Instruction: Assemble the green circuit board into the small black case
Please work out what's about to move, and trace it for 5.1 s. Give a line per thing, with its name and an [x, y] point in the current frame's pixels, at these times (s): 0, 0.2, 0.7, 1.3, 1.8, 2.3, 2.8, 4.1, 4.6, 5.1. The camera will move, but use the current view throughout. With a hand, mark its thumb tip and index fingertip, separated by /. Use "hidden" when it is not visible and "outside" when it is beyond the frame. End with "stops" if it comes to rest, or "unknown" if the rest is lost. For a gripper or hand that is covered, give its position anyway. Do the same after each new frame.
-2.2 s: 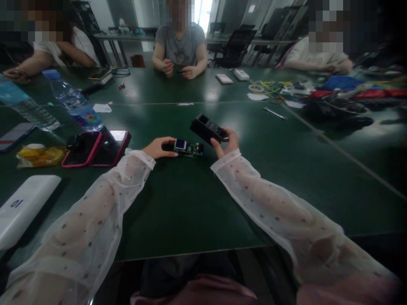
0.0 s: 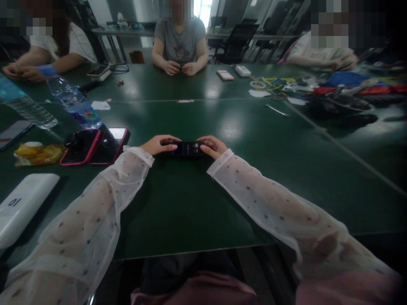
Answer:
small black case: [188, 149] [188, 149] [189, 148] [189, 148] [188, 147] [189, 147] [189, 147] [191, 146] [204, 131] [211, 133]
right hand: [201, 146]/[199, 141] [201, 147]/[199, 141] [201, 146]/[199, 140] [202, 144]/[198, 141] [202, 144]/[198, 140] [202, 145]/[198, 140] [197, 155]/[194, 140] [196, 155]/[197, 139] [205, 144]/[214, 128] [211, 140]/[220, 130]

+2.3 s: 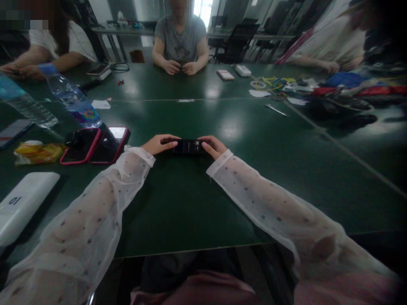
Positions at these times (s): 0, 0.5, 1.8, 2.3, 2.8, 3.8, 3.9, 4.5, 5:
small black case: [189, 147] [189, 147] [191, 145] [204, 130] [211, 133] [213, 126] [208, 127] [192, 144] [192, 144]
left hand: [178, 143]/[181, 139] [178, 143]/[181, 139] [173, 143]/[177, 135] [175, 142]/[177, 135] [173, 142]/[177, 135] [172, 142]/[177, 135] [172, 142]/[177, 135] [172, 142]/[177, 136] [171, 142]/[177, 131]
right hand: [202, 144]/[198, 140] [197, 155]/[194, 139] [197, 155]/[197, 139] [206, 143]/[214, 128] [211, 140]/[220, 130] [214, 137]/[223, 123] [211, 138]/[219, 123] [196, 153]/[197, 135] [198, 149]/[198, 134]

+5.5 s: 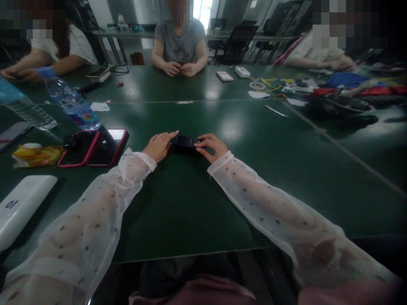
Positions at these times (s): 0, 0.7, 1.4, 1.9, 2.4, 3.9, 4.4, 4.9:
small black case: [190, 145] [191, 145] [192, 146] [210, 132] [212, 136] [207, 133] stops
right hand: [198, 149]/[196, 147] [195, 155]/[198, 135] [194, 156]/[199, 140] [209, 139]/[221, 131] [213, 143]/[222, 128] [198, 155]/[197, 142] [200, 150]/[204, 143] [201, 151]/[204, 145]

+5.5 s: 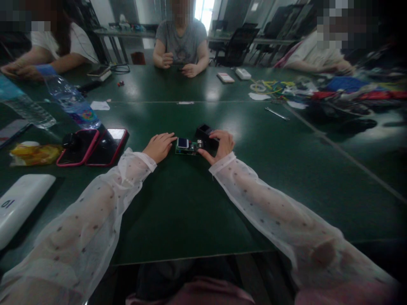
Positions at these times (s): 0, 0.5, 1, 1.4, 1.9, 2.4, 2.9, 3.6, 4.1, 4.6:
small black case: [209, 136] [212, 136] [194, 140] [191, 149] [189, 151] [189, 152] [189, 151] [188, 150] [190, 147] [201, 135]
right hand: [201, 150]/[210, 138] [212, 141]/[220, 131] [202, 149]/[204, 134] [197, 155]/[197, 139] [197, 159]/[198, 144] [199, 152]/[196, 144] [200, 151]/[197, 144] [199, 153]/[197, 143] [198, 157]/[198, 142] [205, 145]/[209, 133]

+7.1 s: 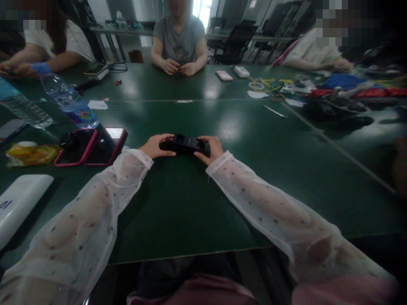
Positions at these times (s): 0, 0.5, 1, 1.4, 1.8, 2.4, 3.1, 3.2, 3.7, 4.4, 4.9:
left hand: [174, 156]/[176, 137] [175, 144]/[177, 138] [175, 148]/[177, 138] [174, 149]/[177, 138] [174, 150]/[177, 139] [174, 150]/[177, 138] [175, 148]/[177, 139] [175, 148]/[177, 140] [174, 144]/[177, 138] [174, 141]/[176, 138] [173, 140]/[176, 135]

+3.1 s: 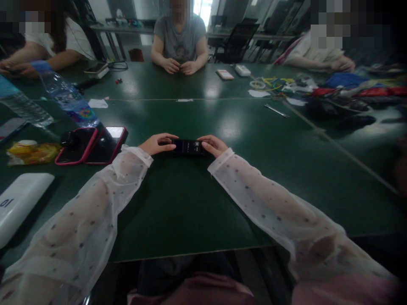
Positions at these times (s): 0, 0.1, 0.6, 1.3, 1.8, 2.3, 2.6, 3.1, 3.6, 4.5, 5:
small black case: [188, 147] [188, 146] [188, 145] [189, 142] [189, 142] [190, 143] [191, 143] [219, 120] [227, 119] [214, 132] [211, 133]
left hand: [176, 147]/[177, 138] [175, 146]/[177, 139] [175, 143]/[177, 137] [174, 139]/[176, 137] [174, 139]/[176, 134] [172, 136]/[175, 134] [170, 140]/[176, 134] stops
right hand: [202, 143]/[198, 141] [201, 143]/[197, 141] [203, 142]/[198, 140] [202, 142]/[200, 138] [202, 143]/[200, 136] [196, 153]/[199, 135] [196, 152]/[199, 137] [220, 131]/[232, 120] [228, 130]/[240, 119] [214, 138]/[224, 129] [214, 140]/[222, 128]

